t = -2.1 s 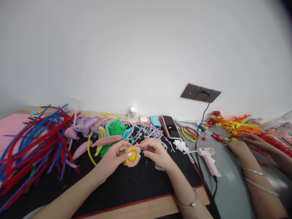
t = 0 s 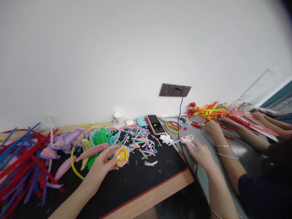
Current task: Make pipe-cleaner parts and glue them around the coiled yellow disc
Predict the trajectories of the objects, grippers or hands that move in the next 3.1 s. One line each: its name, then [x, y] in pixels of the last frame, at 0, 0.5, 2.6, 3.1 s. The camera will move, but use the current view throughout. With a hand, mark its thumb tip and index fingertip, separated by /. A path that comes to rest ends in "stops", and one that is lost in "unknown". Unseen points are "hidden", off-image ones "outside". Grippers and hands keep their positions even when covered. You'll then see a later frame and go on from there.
coiled yellow pipe-cleaner disc with pink trim: [122, 156] [121, 159] [118, 161] [118, 160]
pink hot glue gun: [188, 142] [190, 139] [149, 156] [150, 157]
left hand: [121, 155]/[120, 147] [122, 156]/[119, 147] [119, 154]/[116, 151] [118, 153]/[114, 151]
right hand: [191, 149]/[192, 143] [189, 145]/[193, 143] [148, 162]/[152, 167] [148, 164]/[154, 169]

